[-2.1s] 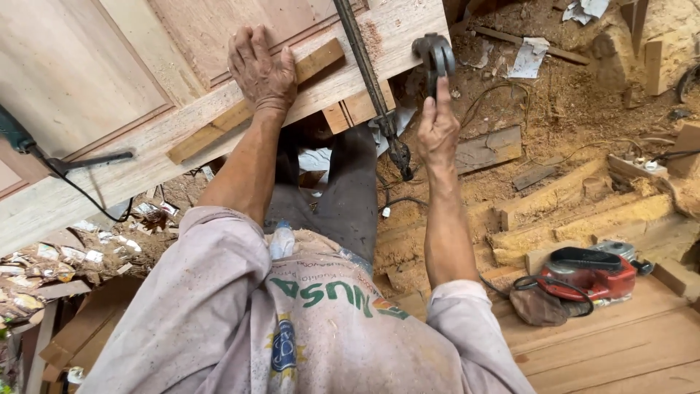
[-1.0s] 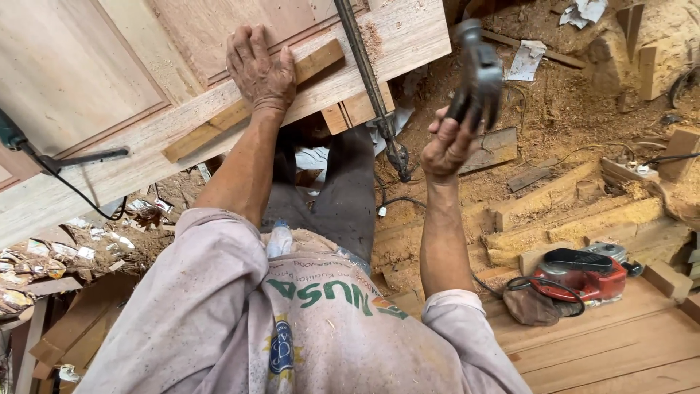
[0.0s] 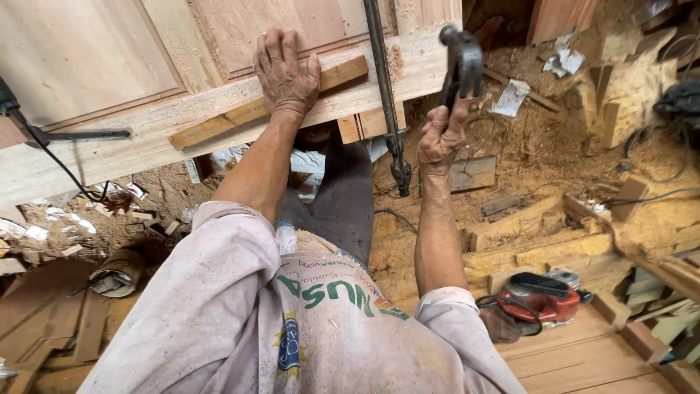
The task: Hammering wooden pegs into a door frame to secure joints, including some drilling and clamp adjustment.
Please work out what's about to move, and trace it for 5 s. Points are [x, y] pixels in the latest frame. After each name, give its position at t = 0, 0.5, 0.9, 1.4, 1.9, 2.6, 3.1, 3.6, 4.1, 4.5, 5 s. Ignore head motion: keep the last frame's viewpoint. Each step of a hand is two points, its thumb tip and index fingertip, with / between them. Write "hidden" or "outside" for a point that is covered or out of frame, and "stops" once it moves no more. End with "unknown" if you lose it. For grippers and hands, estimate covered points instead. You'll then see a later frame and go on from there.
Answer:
black claw hammer: [456, 79] [432, 74] [437, 71] [417, 85] [420, 98] stops
green corded electric drill: [5, 96] [5, 96] [5, 96] [5, 96] [5, 96] [5, 96] [5, 96] [5, 96] outside [2, 38] outside
left hand: [312, 57]/[290, 29] [312, 60]/[290, 32] [256, 108]/[231, 83] [172, 155]/[145, 132] [103, 172]/[57, 161] [114, 181]/[61, 171] [102, 180]/[56, 170] [91, 191]/[56, 171] outside outside outside
right hand: [444, 110]/[460, 90] [426, 110]/[441, 88] [415, 106]/[437, 85] [382, 117]/[407, 97] [281, 184]/[281, 165] [185, 168]/[179, 152] [213, 142]/[215, 126] [92, 165]/[86, 141] [53, 164]/[47, 151] [37, 164]/[32, 141] [45, 163]/[50, 141]

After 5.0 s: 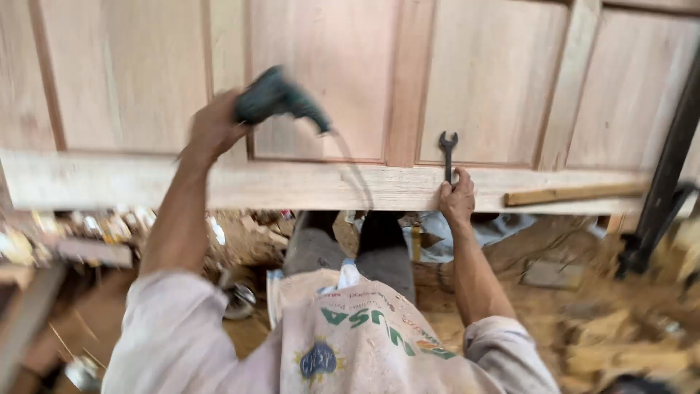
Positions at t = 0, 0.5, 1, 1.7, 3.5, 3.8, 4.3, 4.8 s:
black claw hammer: [667, 213] [667, 213] [667, 213] [659, 216] hidden [384, 78] [441, 168] [448, 176]
green corded electric drill: [273, 96] [198, 117] [211, 123] stops
left hand: [254, 129]/[249, 98] [177, 139]/[167, 118] [385, 130]/[359, 111] [395, 140]/[370, 110] [393, 145]/[364, 111] [387, 149]/[364, 114] [381, 132]/[369, 110] [379, 129]/[369, 108]
right hand: [447, 184]/[456, 170] [465, 190]/[478, 173] [686, 213]/[695, 217] [666, 201]/[669, 200] unknown

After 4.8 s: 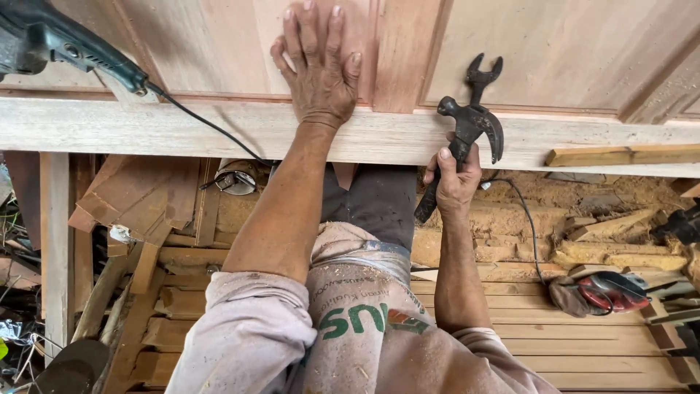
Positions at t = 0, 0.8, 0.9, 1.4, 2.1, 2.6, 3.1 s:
black claw hammer: [459, 148] [470, 138] [476, 130] [635, 25] [619, 52] stops
dark open-end wrench: [478, 90] [478, 90] [478, 90] [478, 90] [520, 159] [553, 264] [631, 270]
left hand: [358, 56]/[337, 15] [359, 55]/[341, 15] [361, 55]/[345, 16] [360, 50]/[343, 7] [374, 67]/[348, 18] [488, 149]/[481, 99] [686, 243]/[674, 211]
right hand: [446, 151]/[446, 138] [454, 142]/[457, 132] [455, 138]/[462, 132] [590, 61]/[646, 46] [511, 171]/[519, 165] [557, 270]/[561, 262] [629, 278]/[635, 271]

